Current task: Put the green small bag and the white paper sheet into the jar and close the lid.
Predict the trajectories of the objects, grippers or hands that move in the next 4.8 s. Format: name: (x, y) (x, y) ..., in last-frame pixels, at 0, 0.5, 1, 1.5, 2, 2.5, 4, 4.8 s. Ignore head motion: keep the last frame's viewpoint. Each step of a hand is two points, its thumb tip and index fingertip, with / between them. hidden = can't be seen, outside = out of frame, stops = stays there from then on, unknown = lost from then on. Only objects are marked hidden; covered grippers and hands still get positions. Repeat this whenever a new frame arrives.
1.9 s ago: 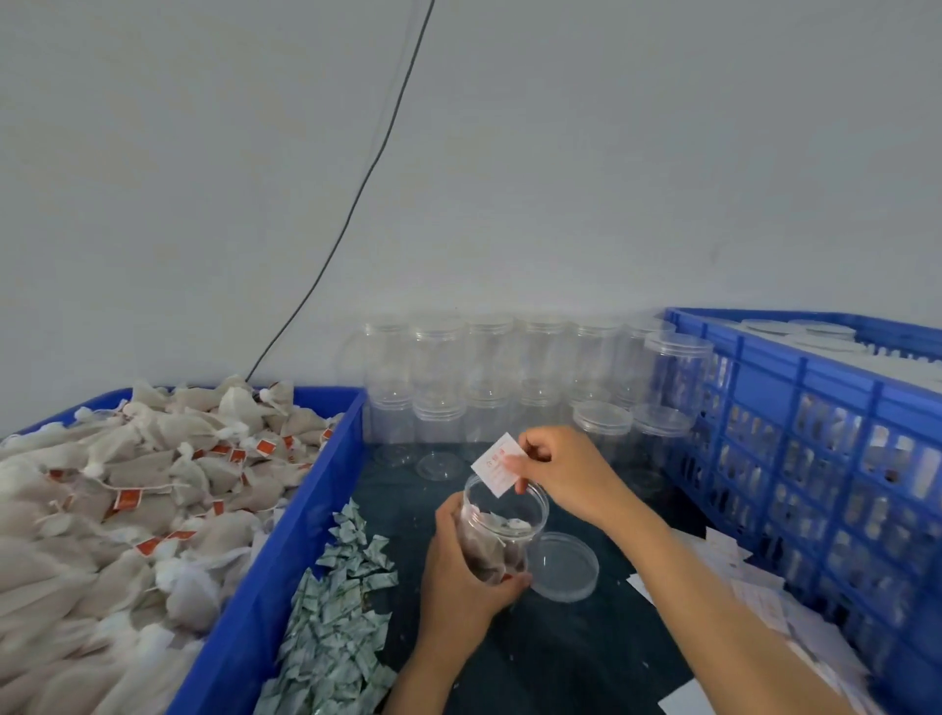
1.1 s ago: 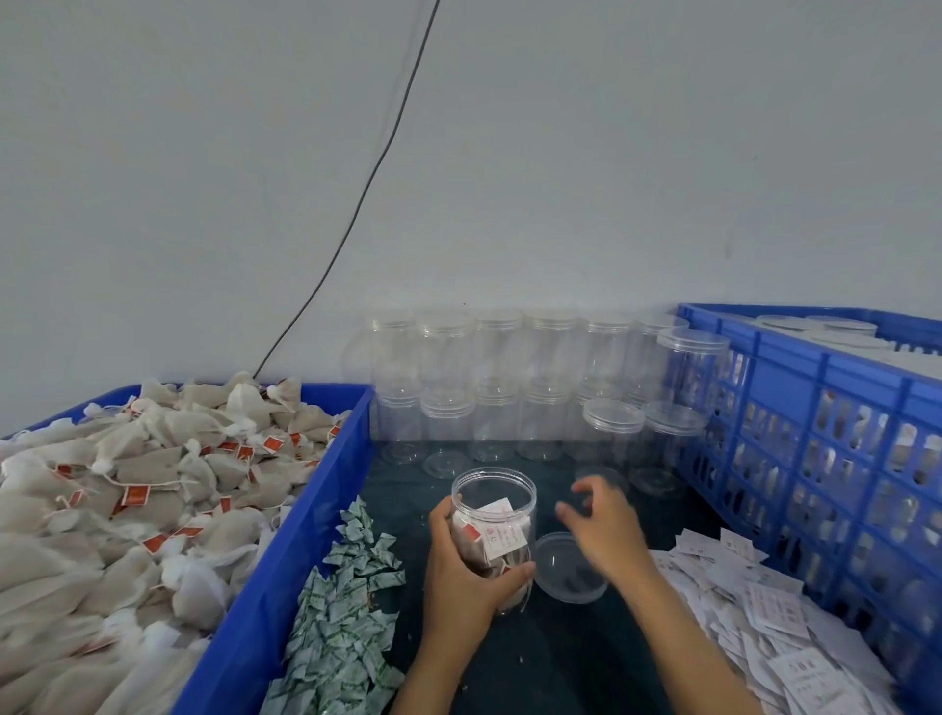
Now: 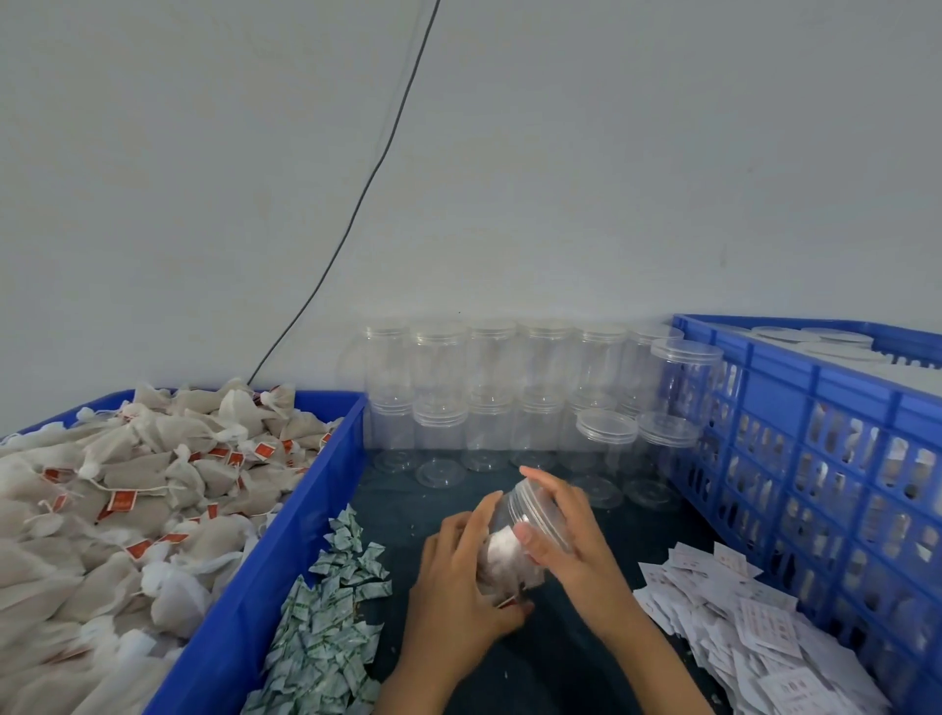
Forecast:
clear jar with tea bags: (514, 548) (495, 544) (500, 555) (501, 552) (492, 555) (501, 573) (486, 548) (542, 455)
clear plastic lid: (543, 516) (554, 517) (544, 515) (538, 507) (552, 509) (544, 529) (538, 522) (615, 374)
left hand: (538, 611)/(508, 495) (493, 530)/(457, 492) (480, 523)/(509, 562) (475, 522)/(518, 574) (464, 519)/(512, 573) (474, 526)/(521, 597) (474, 534)/(465, 513) (497, 434)/(544, 468)
right hand: (516, 525)/(518, 472) (540, 498)/(540, 456) (542, 508)/(524, 458) (529, 507)/(532, 446) (528, 510)/(524, 464) (522, 531)/(508, 490) (515, 516)/(528, 459) (558, 413)/(578, 369)

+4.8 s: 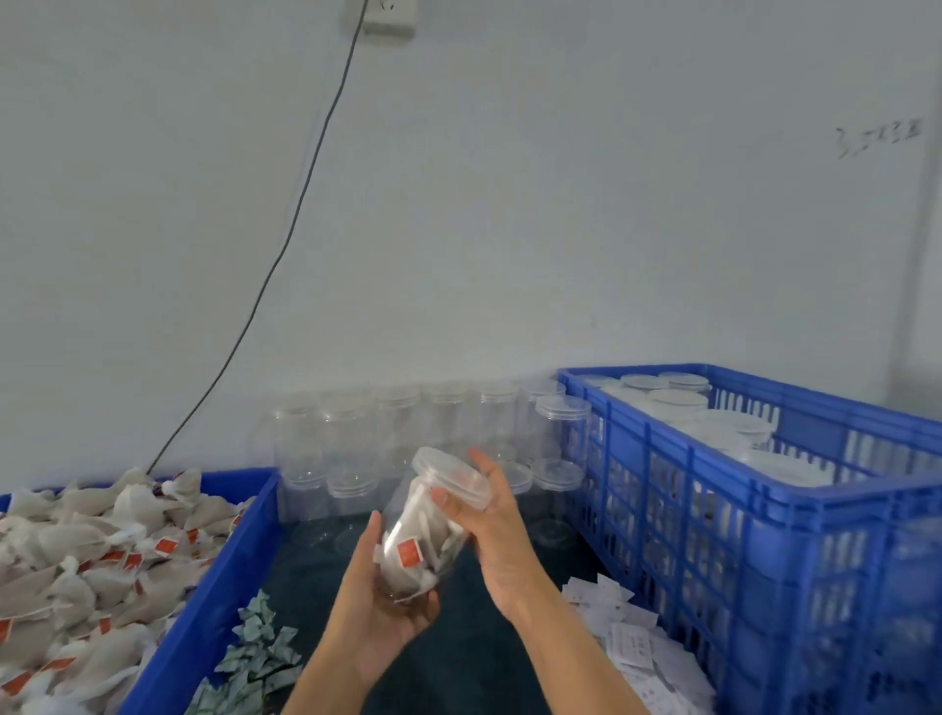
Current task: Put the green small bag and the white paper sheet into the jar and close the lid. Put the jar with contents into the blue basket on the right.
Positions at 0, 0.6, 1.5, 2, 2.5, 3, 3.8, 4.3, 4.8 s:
clear jar with tea bags: (424, 531) (504, 496) (583, 396) (664, 356) (728, 373) (714, 409) hidden hidden hidden
clear plastic lid: (452, 476) (518, 432) (592, 349) (676, 322) (730, 357) (717, 394) hidden hidden hidden
clear plastic jar: (561, 439) (561, 439) (561, 439) (561, 439) (561, 439) (561, 439) (561, 439) (549, 434) (509, 425)
clear plastic lid: (562, 405) (562, 405) (562, 405) (562, 405) (562, 405) (562, 405) (562, 405) (552, 405) (509, 386)
left hand: (386, 515)/(435, 537) (461, 478)/(512, 495) (546, 387)/(581, 411) (641, 385)/(626, 357) (660, 402)/(659, 398) (663, 400)/(660, 396) (550, 409)/(558, 395) (540, 456)/(513, 431) (541, 450)/(485, 407)
right hand: (425, 500)/(452, 451) (490, 442)/(534, 403) (564, 338)/(602, 310) (656, 308)/(691, 298) (702, 342)/(729, 312) (691, 396)/(706, 392) (601, 361)/(607, 357) (535, 418)/(559, 376) (490, 398)/(516, 373)

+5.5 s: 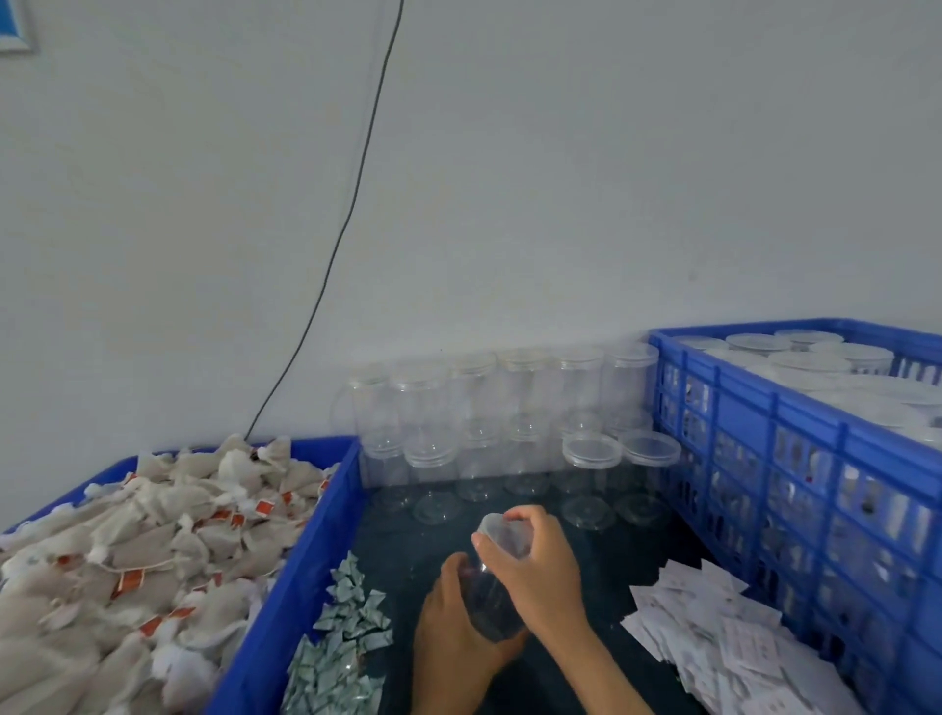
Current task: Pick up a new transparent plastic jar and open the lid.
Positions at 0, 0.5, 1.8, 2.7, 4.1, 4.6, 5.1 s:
clear plastic jar: (495, 587) (484, 617) (484, 616) (484, 618) (455, 605) stops
clear plastic lid: (505, 537) (508, 560) (520, 581) (514, 577) (541, 613) stops
left hand: (543, 626)/(476, 553) (513, 680)/(470, 578) (512, 669)/(474, 563) (507, 673)/(472, 588) (487, 644)/(438, 562) (481, 655)/(442, 575) (479, 670)/(445, 586)
right hand: (470, 536)/(500, 518) (480, 583)/(484, 533) (504, 574)/(517, 525) (500, 585)/(516, 522) (496, 585)/(498, 544) (450, 656)/(482, 556) (450, 656)/(483, 557)

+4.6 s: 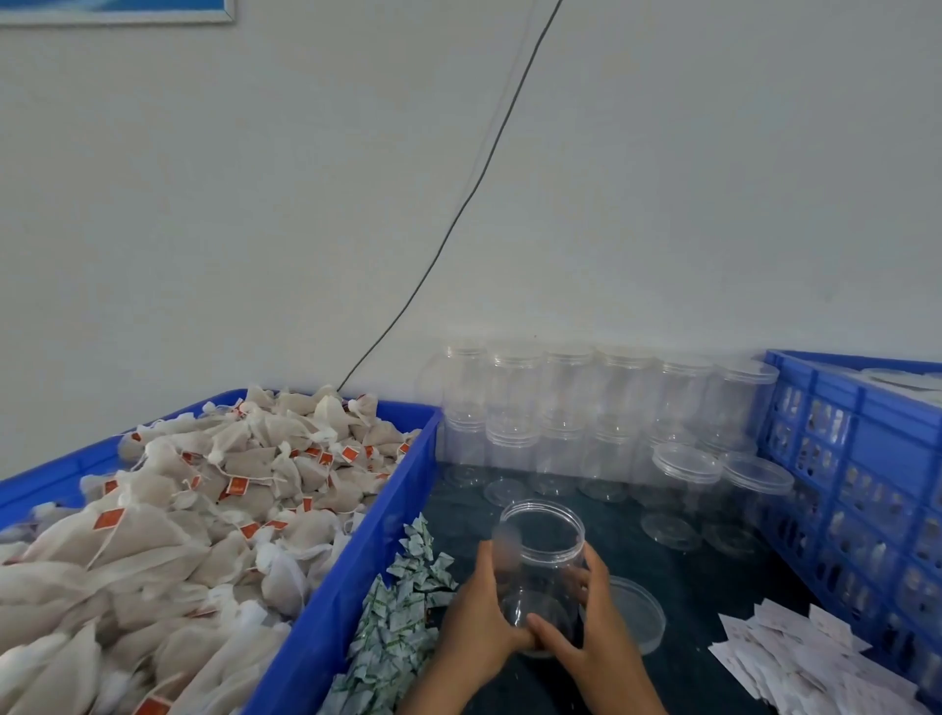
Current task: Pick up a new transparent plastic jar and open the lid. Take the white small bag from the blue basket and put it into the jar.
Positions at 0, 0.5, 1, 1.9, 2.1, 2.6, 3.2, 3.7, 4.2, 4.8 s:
handful of white tea bags: hidden hidden hidden (198, 523) (192, 505) (259, 433) (285, 432) (326, 423) (274, 443) hidden
white tea bag: hidden hidden hidden hidden hidden hidden (301, 467) (394, 413) (552, 468) (526, 590)
left hand: (554, 637)/(521, 548) (552, 651)/(522, 560) (427, 456)/(446, 423) (201, 524)/(176, 483) (189, 490)/(192, 473) (246, 393)/(258, 410) (272, 406)/(274, 435) (318, 400)/(327, 425) (304, 436)/(274, 450) (321, 481)/(303, 472)
right hand: (522, 628)/(568, 536) (524, 628)/(569, 537) (533, 483)/(520, 451) (235, 525)/(232, 506) (196, 531)/(210, 484) (280, 434)/(247, 456) (294, 480)/(312, 454) (428, 411)/(424, 405) (561, 453)/(565, 445) (535, 483)/(527, 473)

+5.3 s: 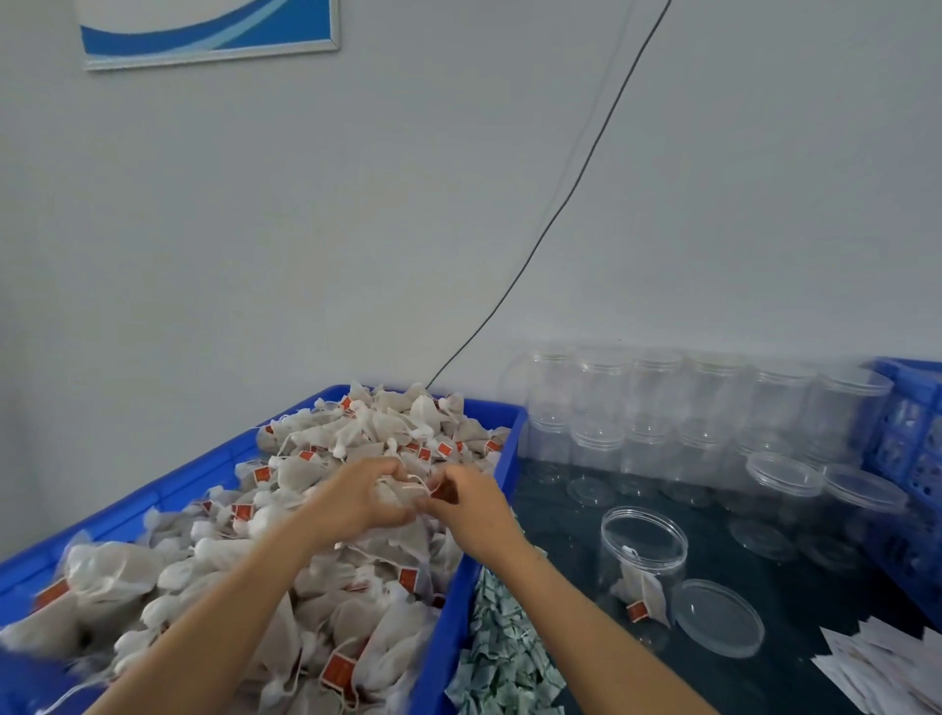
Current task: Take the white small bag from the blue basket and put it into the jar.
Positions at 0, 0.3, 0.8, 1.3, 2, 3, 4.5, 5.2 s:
white tea bag: (403, 491) (444, 495) (574, 453) (648, 487) (645, 593) stops
white tea bag: hidden hidden hidden (398, 474) (555, 498) (641, 534) (636, 597) (636, 597)
white tea bag: hidden hidden hidden hidden hidden hidden (584, 448) (655, 478)
white tea bag: hidden hidden hidden hidden hidden hidden (559, 475) (589, 474)
white tea bag: hidden hidden hidden hidden hidden hidden (522, 474) (558, 480)
left hand: (425, 513)/(422, 493) (395, 531)/(395, 503) (357, 492)/(357, 490) (401, 472)/(386, 462) (561, 496)/(555, 472) (402, 514)/(400, 503) (576, 417)/(563, 431) (595, 410)/(578, 416)
right hand: (410, 496)/(424, 496) (455, 470)/(458, 462) (579, 422)/(587, 398) (646, 450)/(658, 432) (537, 521)/(547, 492) (648, 532)/(646, 526) (591, 432)/(575, 418) (633, 462)/(629, 462)

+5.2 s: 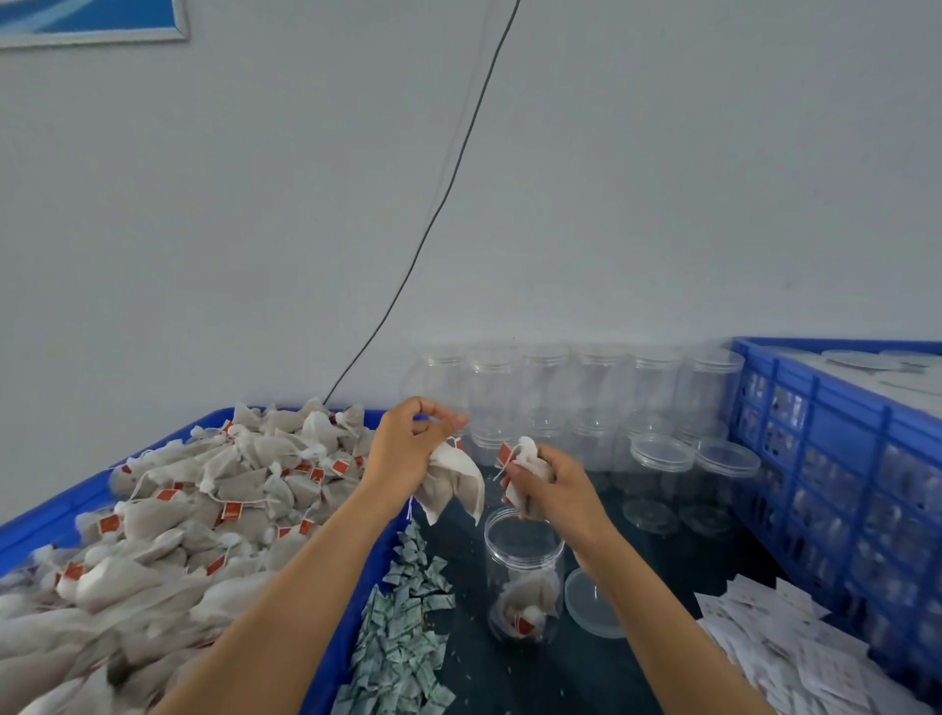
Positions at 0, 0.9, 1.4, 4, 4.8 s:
white tea bag: (527, 475) (524, 552) (524, 552) hidden hidden
white tea bag: (464, 479) (520, 497) (532, 500) hidden (527, 585)
white tea bag: (433, 489) (491, 509) (467, 500) (518, 559) (517, 551)
left hand: (466, 413)/(452, 420) (499, 412)/(505, 439) (447, 407)/(472, 438) (448, 496)/(471, 490) (443, 594)/(446, 562)
right hand: (506, 461)/(503, 462) (485, 491)/(502, 474) (521, 472)/(518, 476) (511, 523)/(529, 555) (586, 580)/(562, 533)

